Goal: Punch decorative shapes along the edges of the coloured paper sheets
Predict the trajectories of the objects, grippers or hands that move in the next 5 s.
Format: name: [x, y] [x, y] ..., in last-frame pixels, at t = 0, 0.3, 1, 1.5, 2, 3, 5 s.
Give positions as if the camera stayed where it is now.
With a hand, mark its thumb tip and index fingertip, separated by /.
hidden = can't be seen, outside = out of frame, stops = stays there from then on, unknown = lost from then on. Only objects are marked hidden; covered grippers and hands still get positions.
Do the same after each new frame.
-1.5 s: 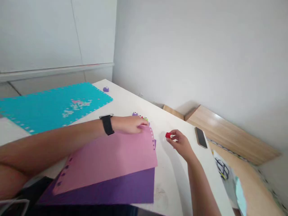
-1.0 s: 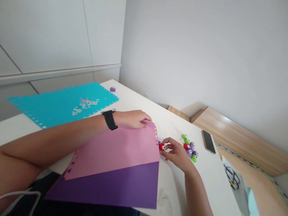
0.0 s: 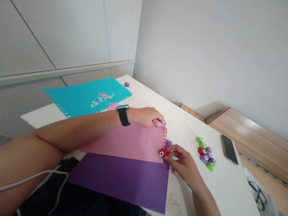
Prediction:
red craft punch: [163, 153] [164, 152] [167, 150] [169, 148] [168, 149] [167, 148] [171, 147]
right hand: [165, 157]/[166, 153] [167, 153]/[168, 149] [167, 154]/[167, 147] [168, 152]/[168, 144] [167, 153]/[167, 148] [165, 153]/[166, 145] [174, 149]/[172, 144]

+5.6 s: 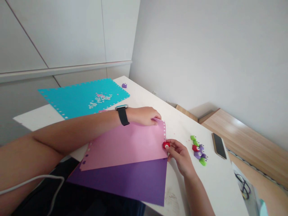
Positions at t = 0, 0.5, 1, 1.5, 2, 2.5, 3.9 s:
pink paper sheet: [126, 143] [126, 139] [122, 152] [117, 156] [114, 157] [113, 157] hidden
red craft punch: [166, 145] [165, 147] [171, 144] [170, 133] [164, 122] stops
green craft punch: [193, 138] [193, 138] [193, 138] [193, 138] [193, 138] [194, 138] [172, 140]
left hand: [157, 124]/[157, 124] [157, 124]/[156, 125] [153, 127]/[154, 127] [151, 137]/[154, 138] [152, 140]/[153, 141] [154, 140]/[152, 142] unknown
right hand: [167, 147]/[165, 142] [166, 147]/[164, 144] [173, 145]/[171, 141] [168, 135]/[168, 132] [167, 123]/[169, 118] [194, 138]/[195, 135] [169, 146]/[172, 137]

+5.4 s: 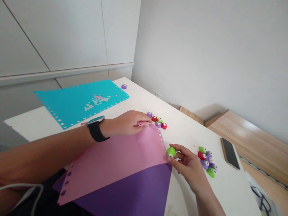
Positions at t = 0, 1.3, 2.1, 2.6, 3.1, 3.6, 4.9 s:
right hand: [168, 158]/[170, 146] [170, 158]/[169, 147] [169, 160]/[169, 147] [170, 161]/[170, 148] [170, 161]/[171, 148] [169, 161]/[170, 148] [166, 164]/[167, 153]

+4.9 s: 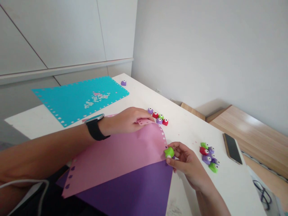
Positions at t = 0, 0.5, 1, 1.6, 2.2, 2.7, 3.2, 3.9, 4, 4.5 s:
pink paper sheet: [117, 153] [116, 152] [118, 145] [136, 132] [137, 134] [137, 137] [140, 137] [140, 138] [140, 138] [144, 137]
green craft punch: [169, 153] [167, 154] [161, 155] [167, 164] [161, 173] [163, 171] [163, 171] [164, 174] [164, 176] [166, 177]
left hand: [148, 124]/[156, 125] [149, 125]/[156, 126] [148, 123]/[157, 125] [167, 127]/[167, 127] [170, 133]/[168, 136] [171, 133]/[169, 135] [171, 133]/[173, 136] [175, 134]/[170, 136] [175, 134]/[171, 137] [175, 133]/[178, 136]
right hand: [168, 160]/[168, 149] [165, 161]/[166, 152] [158, 161]/[158, 151] [163, 170]/[164, 162] [158, 179]/[161, 167] [159, 178]/[164, 165] [159, 179]/[163, 166] [160, 182]/[164, 170] [160, 183]/[164, 171] [163, 185]/[166, 172]

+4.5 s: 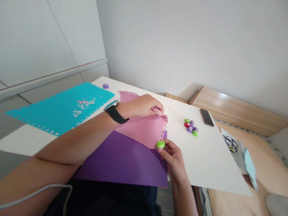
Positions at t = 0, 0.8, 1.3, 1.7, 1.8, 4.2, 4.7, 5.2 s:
pink paper sheet: [138, 124] [137, 124] [137, 124] [134, 125] [130, 127] [132, 123] stops
red craft punch: [187, 125] [187, 125] [187, 125] [187, 125] [187, 125] [171, 139] [169, 144] [165, 145]
left hand: [160, 114]/[162, 116] [159, 114]/[163, 116] [160, 114]/[163, 116] [157, 114]/[157, 116] [156, 113]/[155, 115] [155, 112]/[154, 113] [156, 112]/[156, 114] [155, 111]/[153, 113]
right hand: [159, 149]/[160, 142] [159, 149]/[160, 142] [159, 147]/[160, 143] [162, 146]/[162, 140] [165, 142]/[164, 136] [175, 140]/[171, 135] [165, 148]/[170, 140] [163, 150]/[165, 141]

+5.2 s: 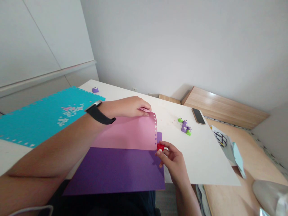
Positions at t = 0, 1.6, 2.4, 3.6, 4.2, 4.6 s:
red craft punch: [160, 148] [157, 148] [154, 150] [153, 149] [149, 149] [148, 149]
right hand: [158, 152]/[159, 143] [156, 153]/[158, 143] [154, 156]/[155, 147] [154, 153]/[153, 147] [149, 153]/[149, 148] [149, 152]/[146, 150]

